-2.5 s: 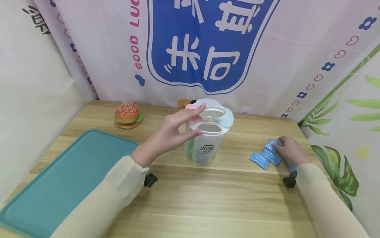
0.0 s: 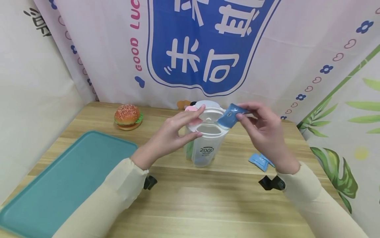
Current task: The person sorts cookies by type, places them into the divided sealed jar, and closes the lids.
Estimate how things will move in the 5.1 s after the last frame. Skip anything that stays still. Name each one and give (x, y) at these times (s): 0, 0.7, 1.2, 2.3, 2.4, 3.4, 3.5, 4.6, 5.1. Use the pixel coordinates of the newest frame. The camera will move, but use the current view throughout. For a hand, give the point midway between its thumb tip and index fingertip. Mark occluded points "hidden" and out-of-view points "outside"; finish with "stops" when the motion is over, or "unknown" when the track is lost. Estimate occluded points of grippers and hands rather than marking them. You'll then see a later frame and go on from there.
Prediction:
blue cookie packet: (232, 116) (213, 129) hidden hidden hidden hidden hidden hidden hidden
blue cookie packet: (258, 162) (258, 162) (258, 162) (258, 162) (258, 162) (258, 163) (258, 164) (261, 168) (256, 152)
right hand: (234, 112) (211, 130) (208, 136) (223, 133) (231, 132) (251, 159) (251, 160) (253, 162) (251, 149)

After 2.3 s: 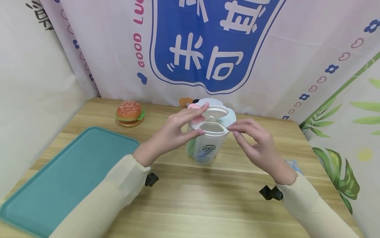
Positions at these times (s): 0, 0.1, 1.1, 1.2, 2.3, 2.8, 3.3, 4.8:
blue cookie packet: (260, 162) (260, 162) (260, 163) (260, 163) (263, 167) (259, 152) (256, 126) (211, 131)
right hand: (226, 132) (234, 131) (253, 159) (253, 159) (255, 162) (253, 148) (253, 125) (211, 133)

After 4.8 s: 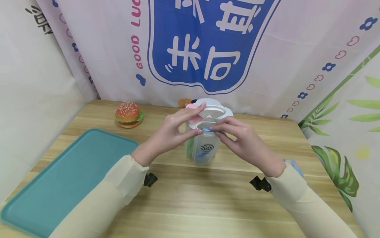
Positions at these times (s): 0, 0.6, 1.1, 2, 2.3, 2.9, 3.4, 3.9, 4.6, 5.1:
blue cookie packet: (270, 156) (270, 156) (270, 156) (270, 156) (266, 156) (267, 156) (271, 159) (272, 159) (262, 144) (254, 123)
right hand: (208, 133) (207, 134) (208, 134) (249, 148) (260, 155) (261, 156) (261, 159) (262, 154) (257, 139) (254, 122)

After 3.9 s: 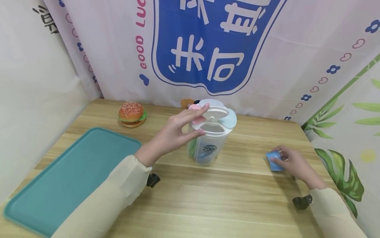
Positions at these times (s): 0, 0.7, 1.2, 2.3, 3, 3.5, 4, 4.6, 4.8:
blue cookie packet: (275, 161) (266, 146) (259, 125) (214, 129) hidden hidden hidden hidden hidden
right hand: (265, 156) (260, 141) (257, 123) (211, 136) (210, 136) (219, 132) (255, 140) (291, 161) (293, 166)

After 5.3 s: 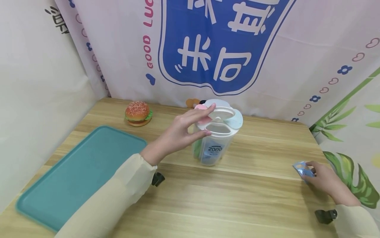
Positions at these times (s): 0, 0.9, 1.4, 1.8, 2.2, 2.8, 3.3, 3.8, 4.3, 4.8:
blue cookie packet: (304, 170) (306, 174) (299, 162) (294, 147) (286, 133) (243, 121) (227, 123) (222, 127) (218, 132) hidden
right hand: (300, 169) (301, 167) (294, 156) (290, 145) (281, 131) (245, 119) (228, 121) (221, 127) (217, 136) (217, 137)

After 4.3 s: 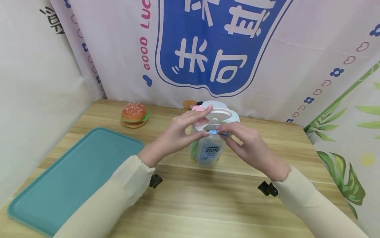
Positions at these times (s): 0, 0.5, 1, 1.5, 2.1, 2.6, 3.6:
white flip lid of the jar: (218, 116) (218, 116) (218, 116) (217, 114) (217, 117) (217, 123) (216, 128)
left hand: (204, 122) (204, 122) (204, 122) (204, 121) (205, 118) (205, 124) (204, 131)
right hand: (214, 137) (214, 138) (227, 122) (222, 112) (221, 118) (220, 127) (221, 136)

